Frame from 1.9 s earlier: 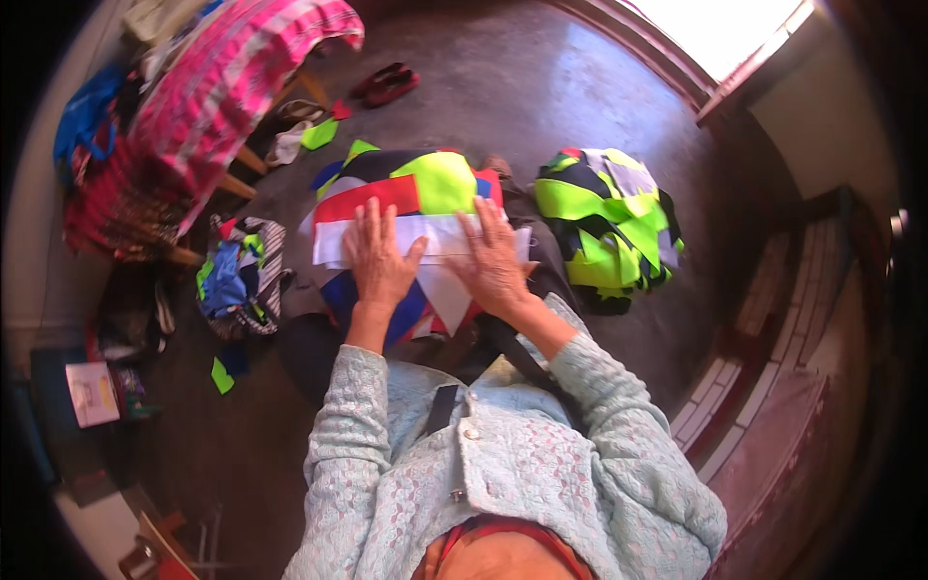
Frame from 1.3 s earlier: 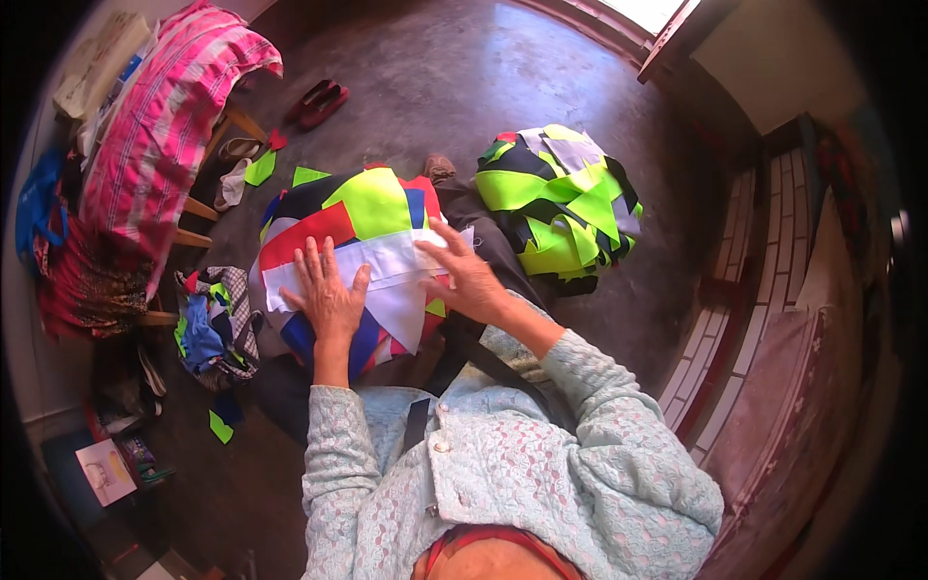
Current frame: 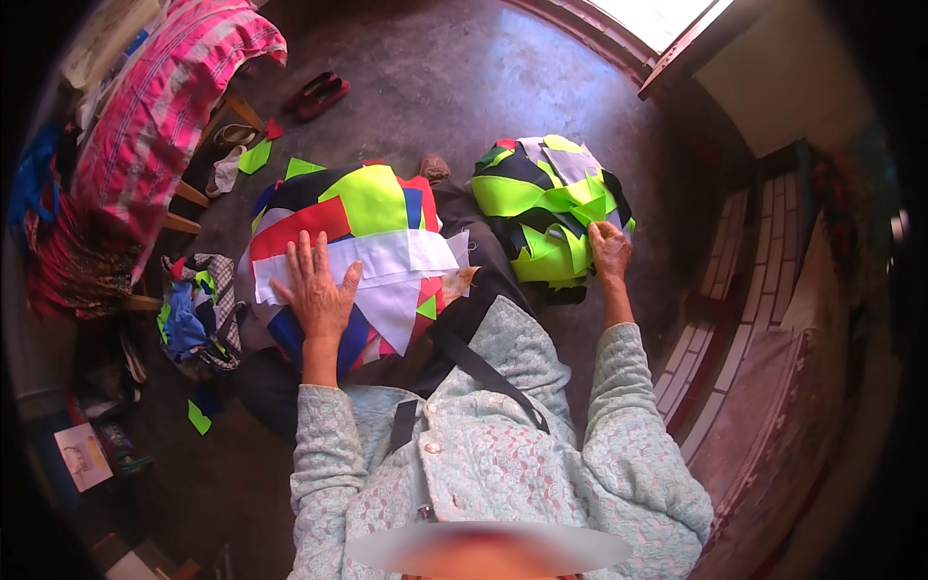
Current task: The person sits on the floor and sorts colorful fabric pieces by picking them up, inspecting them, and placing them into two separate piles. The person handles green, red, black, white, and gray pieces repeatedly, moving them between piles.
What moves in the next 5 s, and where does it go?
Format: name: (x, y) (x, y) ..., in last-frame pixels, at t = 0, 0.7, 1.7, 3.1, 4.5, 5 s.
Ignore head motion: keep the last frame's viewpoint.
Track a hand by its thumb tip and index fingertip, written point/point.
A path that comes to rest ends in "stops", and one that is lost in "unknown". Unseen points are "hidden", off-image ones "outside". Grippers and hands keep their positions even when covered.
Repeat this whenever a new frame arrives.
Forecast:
neon green triangular fabric piece: (584, 203) (568, 177) (372, 217) stops
long neon green fabric strip: (515, 194) (515, 194) (515, 194) (515, 194) (595, 166) (524, 192)
right hand: (593, 226)/(596, 227) (611, 156)/(600, 158) (407, 199)/(407, 172) (539, 209)/(540, 191) (631, 158)/(635, 158) (574, 161)/(579, 150)

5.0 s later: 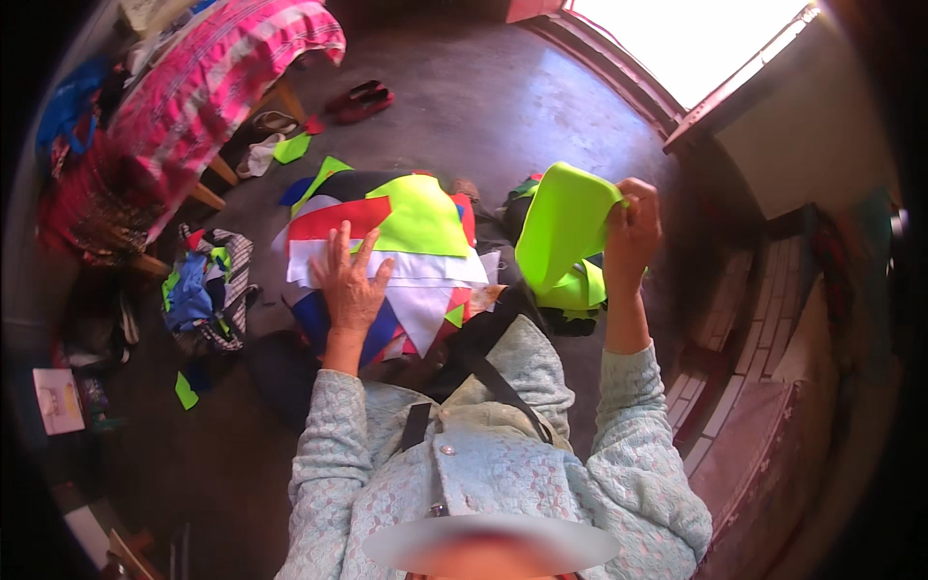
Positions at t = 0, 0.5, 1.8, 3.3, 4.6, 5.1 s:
long neon green fabric strip: (563, 220) (460, 312) (358, 208) stops
gray pointed fabric piece: (597, 206) (597, 206) (597, 206) (597, 206) (639, 205) (622, 218)
left hand: (390, 260)/(376, 232) (454, 309)/(440, 268) (282, 240)/(281, 228) (324, 258)/(305, 230) stops
right hand: (609, 199)/(615, 190) (451, 295)/(452, 283) (428, 161)/(432, 152) (549, 233)/(547, 219) (647, 222)/(637, 219) (643, 221)/(631, 214)

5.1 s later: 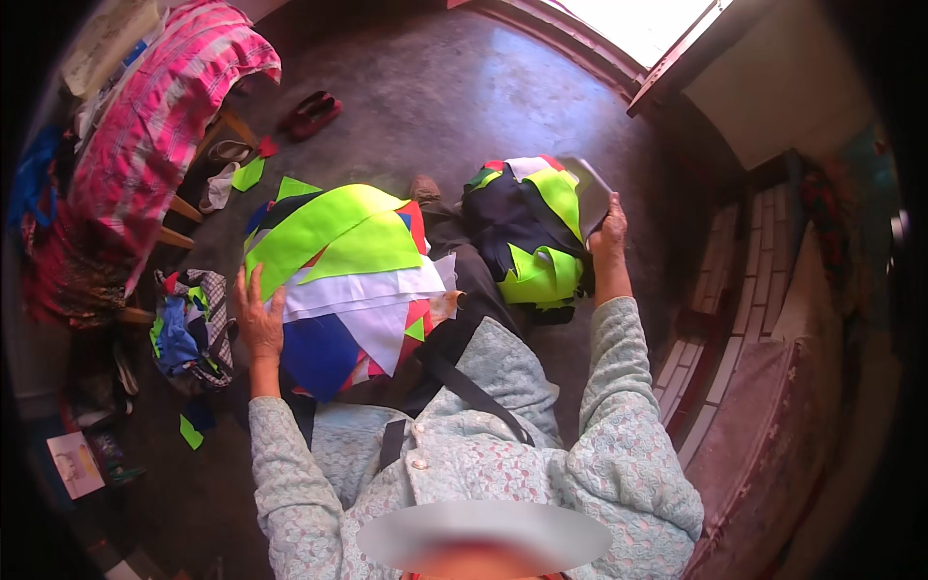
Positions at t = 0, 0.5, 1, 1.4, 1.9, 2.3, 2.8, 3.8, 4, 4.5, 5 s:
gray pointed fabric piece: (589, 193) (621, 166) (278, 316) (333, 335) (328, 342) (331, 331) (359, 310) stops
long neon green fabric strip: hidden hidden (573, 209) (573, 209) (573, 209) (573, 209) (573, 209) (600, 223) (600, 180) (635, 190) (670, 130)
left hand: (279, 289)/(257, 265) (284, 287)/(262, 264) (291, 283)/(266, 261) (293, 280)/(268, 259) (262, 337)/(257, 325) (287, 358)/(271, 349) (280, 333)/(265, 320) (341, 315)/(321, 284) (342, 314)/(323, 283) (341, 312)/(321, 282) (350, 307)/(328, 277)
right hand: (613, 192)/(599, 187) (691, 167)/(665, 138) (345, 313)/(315, 293) (384, 316)/(364, 283) (370, 327)/(359, 281) (370, 328)/(358, 283) (424, 284)/(421, 247) (570, 177)/(570, 182) (615, 173)/(603, 170) (668, 185)/(652, 168) (732, 136)/(704, 104)

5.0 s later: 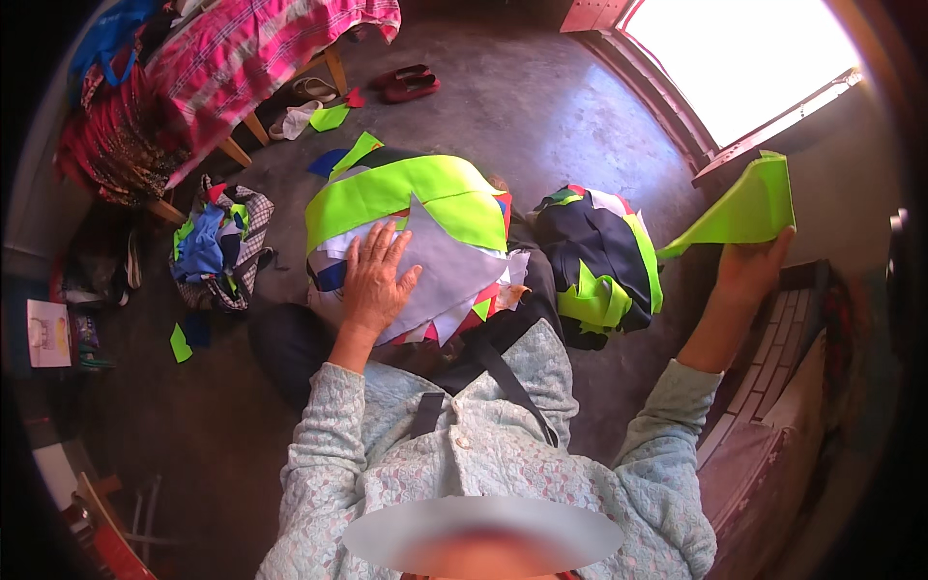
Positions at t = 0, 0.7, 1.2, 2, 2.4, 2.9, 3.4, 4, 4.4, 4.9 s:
long neon green fabric strip: (742, 210) (457, 270) (455, 274) (454, 233) (367, 176) (383, 178) stops
left hand: (420, 269)/(408, 233) (369, 265)/(397, 256) (404, 284)/(398, 265) (331, 266)/(337, 257) (268, 206)/(268, 193) (275, 229)/(273, 217) (331, 211)/(324, 189) (402, 228)/(393, 188) unknown
right hand: (789, 230)/(774, 199) (441, 312)/(435, 293) (513, 246)/(535, 239) (556, 180)/(558, 181) (500, 136)/(498, 121) (540, 200)/(541, 183) (516, 317)/(527, 286) (528, 312)/(537, 294) (546, 308)/(553, 294) (637, 270)/(651, 260)

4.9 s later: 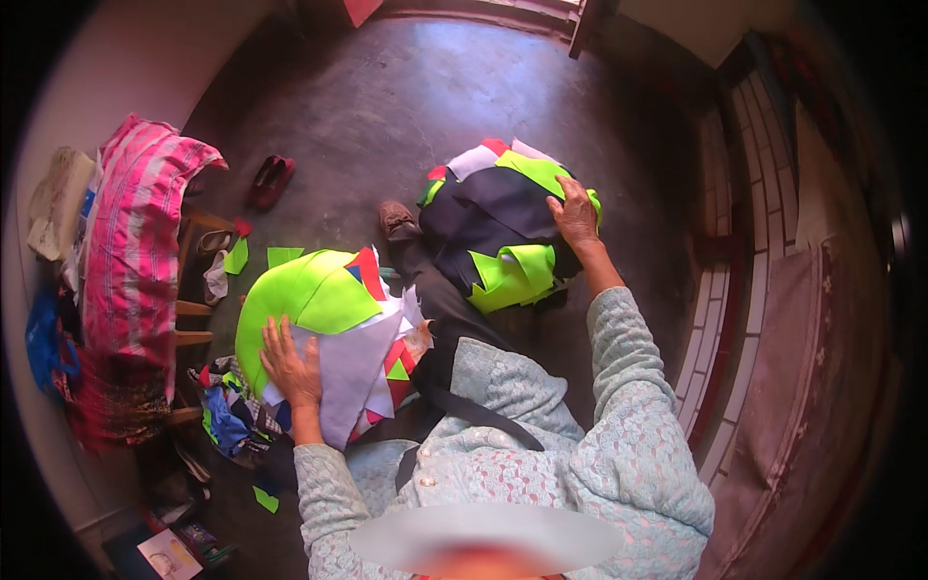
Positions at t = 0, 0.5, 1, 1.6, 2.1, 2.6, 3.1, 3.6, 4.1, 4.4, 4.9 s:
black fabric piece: (525, 200) (524, 198) (523, 194) (500, 149) (410, 390) (391, 398) (381, 380) (343, 326) (343, 326) (331, 331) (332, 322)
left hand: (312, 340)/(282, 319) (315, 342)/(285, 320) (318, 338)/(288, 317) (324, 333)/(290, 313) (398, 418)/(379, 383) (341, 443)/(329, 432) (323, 441)/(304, 419) (304, 411)/(282, 394) (288, 399)/(266, 385) (284, 401)/(263, 392) (304, 388)/(277, 375)
right hand: (550, 198)/(558, 177) (543, 192)/(550, 183) (538, 198)/(549, 186) (495, 149)/(505, 136) (397, 399)/(370, 380) (431, 381)/(419, 357) (430, 355)/(415, 344) (349, 273)/(338, 254) (350, 254)/(330, 240) (337, 255)/(315, 239) (343, 352)/(314, 322)

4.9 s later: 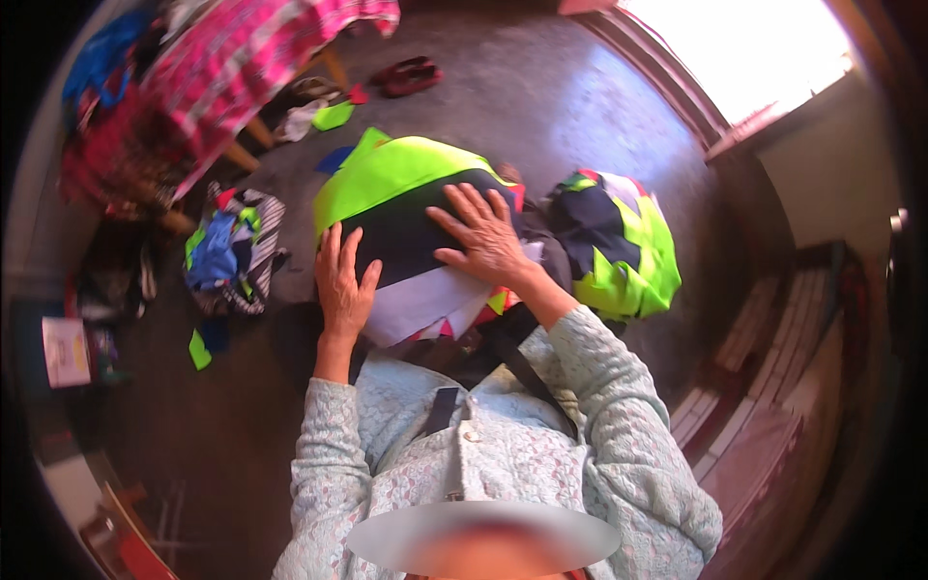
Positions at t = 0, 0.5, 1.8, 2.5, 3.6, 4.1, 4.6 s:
large jagged neon green fabric piece: (651, 249) (651, 249) (648, 246) (687, 245) (731, 191) (594, 144) (439, 264)
left hand: (371, 264)/(355, 233) (397, 251)/(381, 215) (390, 250)/(380, 216) unknown
right hand: (439, 255)/(434, 210) (429, 254)/(426, 211) (641, 243)/(644, 244) (715, 245)/(709, 242) (779, 209)/(777, 195) (683, 164)/(670, 128) (532, 244)/(520, 232)

